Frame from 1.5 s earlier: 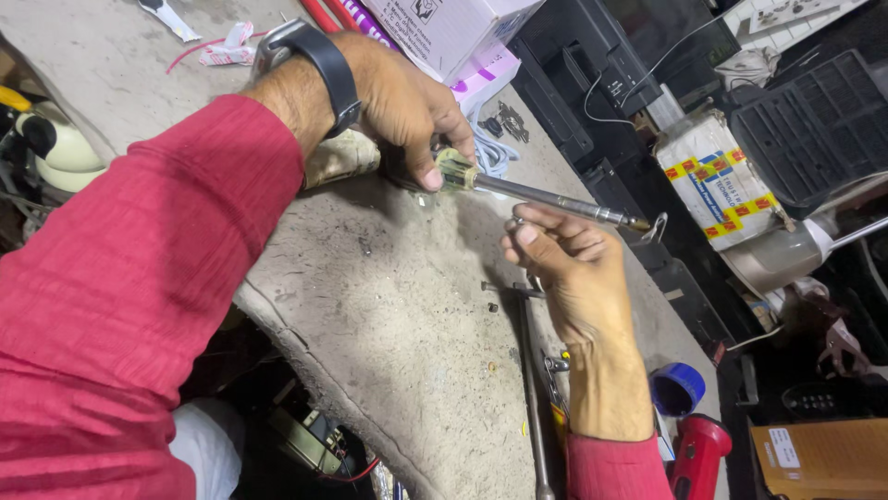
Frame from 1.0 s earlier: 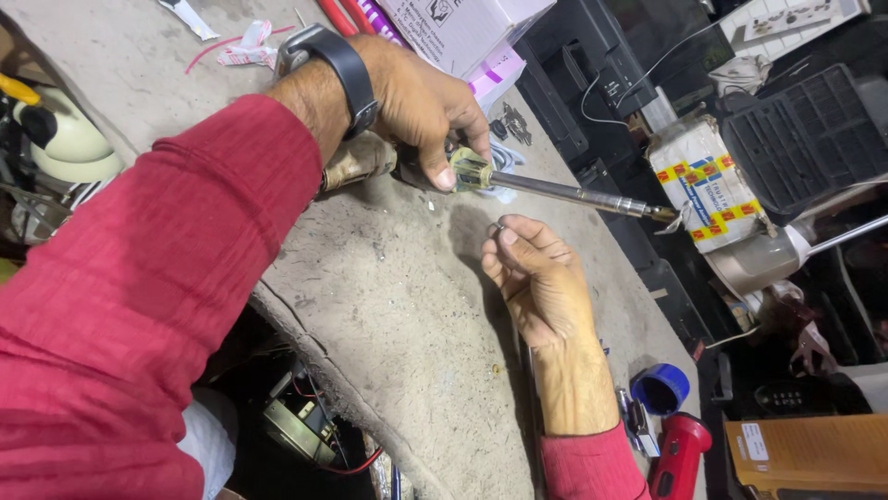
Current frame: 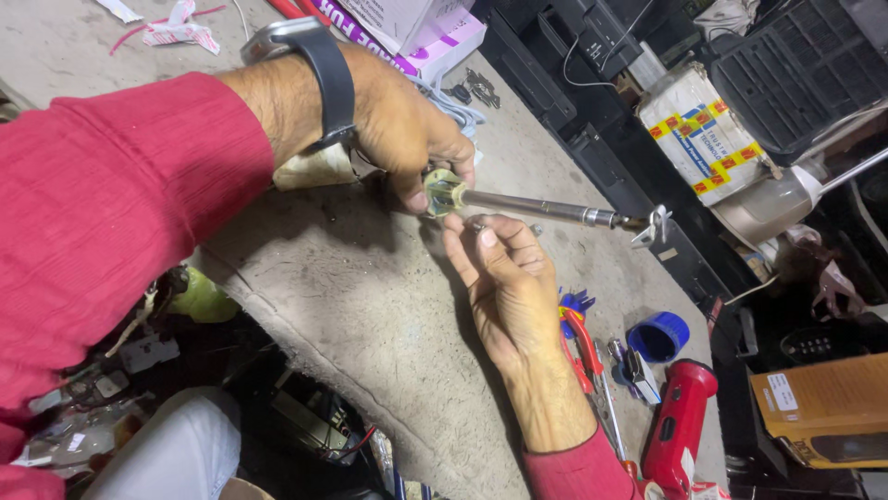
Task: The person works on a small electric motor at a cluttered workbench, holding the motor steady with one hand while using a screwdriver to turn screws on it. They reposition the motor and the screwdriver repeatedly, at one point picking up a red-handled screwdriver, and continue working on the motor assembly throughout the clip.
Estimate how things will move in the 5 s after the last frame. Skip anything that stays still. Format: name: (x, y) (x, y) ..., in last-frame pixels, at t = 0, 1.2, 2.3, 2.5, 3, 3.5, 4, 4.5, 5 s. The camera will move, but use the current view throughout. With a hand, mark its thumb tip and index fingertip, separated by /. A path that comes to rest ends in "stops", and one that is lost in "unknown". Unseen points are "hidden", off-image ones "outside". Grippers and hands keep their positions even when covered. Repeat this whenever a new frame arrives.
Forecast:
small electric motor with long steel shaft: (447, 193) (479, 193) (476, 191) (475, 194) (460, 189) (460, 214) (460, 242) (467, 249) (468, 250)
red-handled screwdriver: (623, 457) (623, 457) (623, 457) (623, 457) (623, 457) outside outside outside (437, 457)
left hand: (416, 215)/(459, 187) (437, 220)/(486, 177) (445, 217)/(483, 170) (448, 221)/(487, 176) (442, 221)/(480, 183) unknown
right hand: (486, 232)/(482, 225) (472, 222)/(494, 221) (607, 349)/(613, 346) (596, 416)/(608, 409) (730, 445)/(735, 439) outside/(675, 492) outside/(786, 490) (555, 497)/(581, 476) (523, 438)/(549, 415)

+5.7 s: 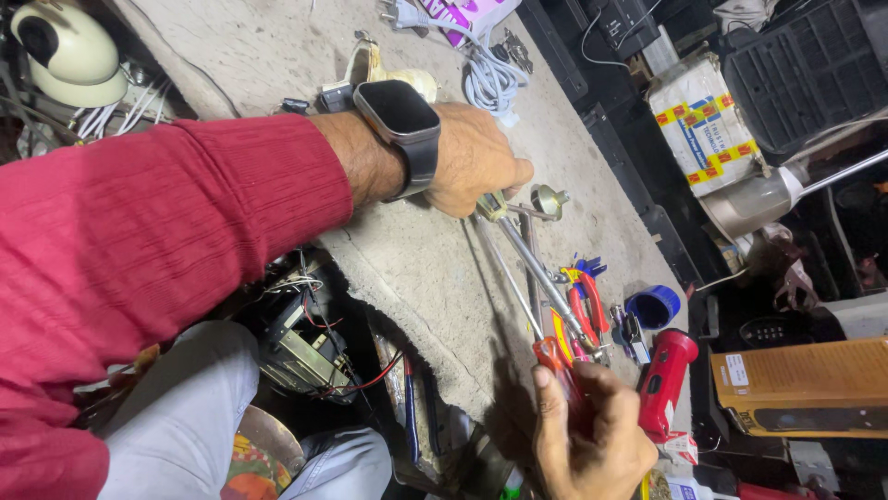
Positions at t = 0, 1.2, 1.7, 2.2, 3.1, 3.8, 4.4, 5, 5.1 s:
small electric motor with long steel shaft: (493, 206) (495, 208) (493, 209) (494, 208) (493, 214) (491, 224) stops
red-handled screwdriver: (542, 340) (561, 333) (559, 339) (556, 339) (552, 344) (538, 350) (527, 366) (609, 381) (611, 380)
left hand: (461, 197)/(501, 183) (464, 205)/(503, 186) (461, 201)/(503, 185) (461, 199)/(506, 185) (458, 199)/(500, 178) (462, 222)/(506, 193) (443, 218)/(503, 193) stops
right hand: (544, 374)/(582, 369) (606, 406)/(626, 400) (609, 415)/(616, 423) (612, 402)/(604, 413) (597, 409)/(585, 423) (555, 417)/(570, 408) (561, 437)/(557, 430) (612, 419)/(643, 418) (618, 377)/(640, 374)

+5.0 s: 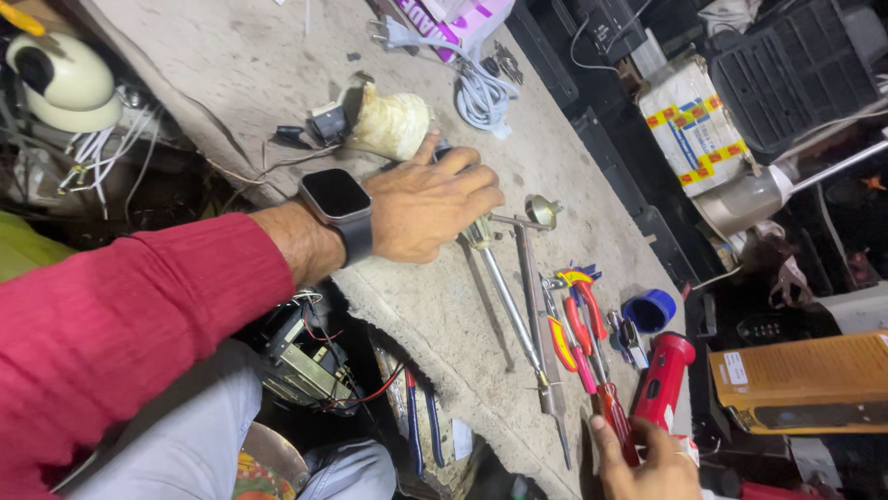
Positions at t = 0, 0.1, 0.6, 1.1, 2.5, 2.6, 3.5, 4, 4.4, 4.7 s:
red-handled screwdriver: (605, 383) (606, 383) (606, 383) (606, 383) hidden hidden (637, 407) (555, 373) (549, 359) (539, 366)
left hand: (432, 229)/(492, 200) (434, 226)/(490, 200) (433, 227)/(484, 198) (438, 230)/(484, 200) (444, 236)/(489, 208) (446, 238)/(494, 200) (445, 236)/(494, 222) stops
right hand: (610, 421)/(639, 419) (613, 380)/(634, 377) (517, 241)/(514, 229) (490, 231)/(494, 226) (496, 227)/(490, 228) (520, 233)/(509, 229) (630, 427)/(640, 416) (553, 402)/(576, 375) (546, 387)/(570, 360) (531, 397)/(551, 369)

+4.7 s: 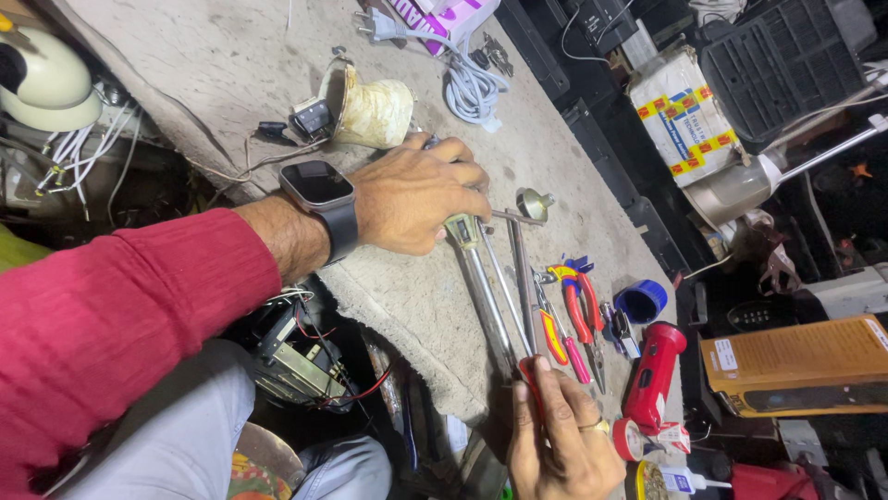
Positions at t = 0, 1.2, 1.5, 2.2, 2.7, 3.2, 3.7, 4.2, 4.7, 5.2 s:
small electric motor with long steel shaft: (463, 231) (470, 231) (471, 231) (474, 228) (473, 230) (476, 229) (475, 232) (472, 228) (477, 216) (506, 167)
red-handled screwdriver: (529, 358) (558, 340) (557, 336) (559, 328) (561, 328) (561, 323) (559, 315) (622, 335) (562, 316) (562, 316)
left hand: (434, 232)/(482, 220) (439, 237)/(485, 215) (435, 231)/(483, 212) (436, 231)/(482, 210) (436, 232)/(483, 211) (438, 235)/(482, 207) (436, 226)/(481, 207) (435, 230)/(479, 206) (447, 228)/(485, 193) (475, 170)/(496, 134)
right hand: (522, 389)/(542, 361) (567, 362)/(582, 352) (563, 348)/(576, 344) (568, 333)/(564, 345) (562, 339)/(573, 338) (563, 335)/(569, 330) (575, 318)/(559, 340) (635, 341)/(622, 333) (555, 345)/(563, 313) (666, 192)/(649, 184)

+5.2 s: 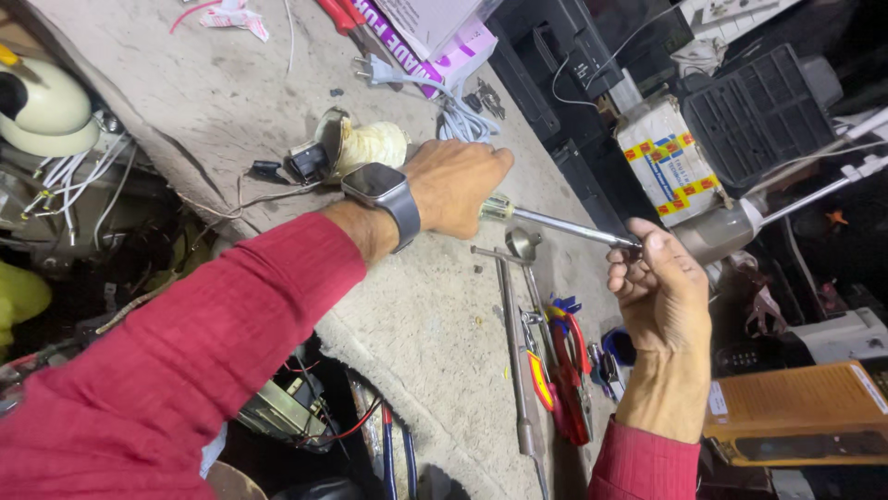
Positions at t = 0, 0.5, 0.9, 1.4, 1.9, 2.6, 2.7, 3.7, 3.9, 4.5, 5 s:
left hand: (466, 209)/(488, 176) (466, 202)/(494, 176) (474, 210)/(497, 185) (473, 204)/(494, 183) (475, 208)/(497, 183) (474, 206)/(498, 183) (473, 201)/(498, 183) (477, 203)/(500, 184) (473, 204)/(496, 189) (473, 202)/(497, 192) (473, 199)/(499, 184)
right hand: (652, 239)/(636, 230) (651, 221)/(636, 221) (650, 220)/(641, 217) (654, 214)/(644, 212) (640, 233)/(654, 207) (640, 222)/(645, 222) (642, 222)/(650, 220) (656, 220)/(653, 234) (656, 218)/(649, 235) (659, 220)/(655, 247) (658, 231)/(655, 227)

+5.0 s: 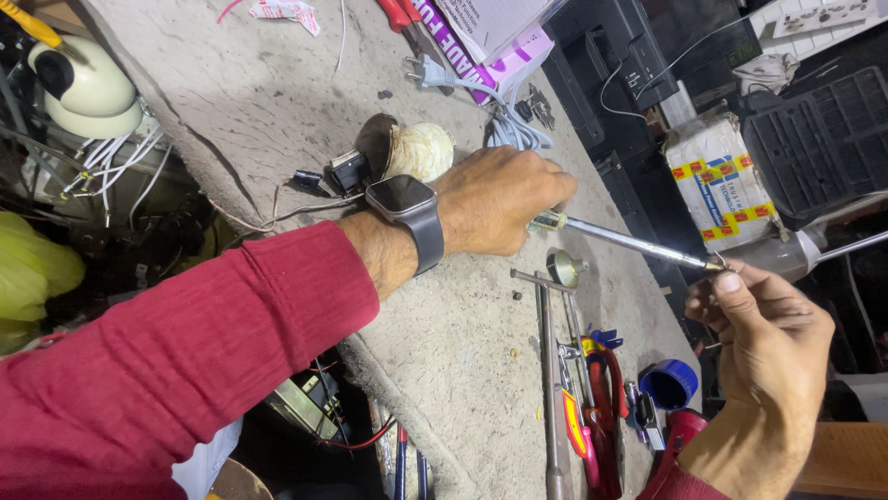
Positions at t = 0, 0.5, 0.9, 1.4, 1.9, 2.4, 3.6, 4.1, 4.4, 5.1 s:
small electric motor with long steel shaft: (552, 218) (552, 220) (552, 222) (551, 221) (552, 217) (552, 217) (550, 222) (532, 261) (523, 278) (520, 277)
left hand: (518, 216)/(548, 202) (520, 215)/(552, 201) (519, 215)/(543, 207) (519, 213)/(559, 195) (521, 217)/(555, 199) (524, 217)/(548, 202) (512, 222)/(553, 168) (482, 260)/(534, 212) (496, 256)/(524, 231) (476, 268)/(516, 247)
right hand: (724, 272)/(719, 265) (737, 263)/(717, 285) (735, 264)/(720, 285) (726, 274)/(720, 271) (721, 275)/(714, 272) (731, 265)/(715, 286) (716, 281)/(713, 276) (650, 371)/(665, 342) (596, 392)/(608, 370) (625, 388)/(619, 373)

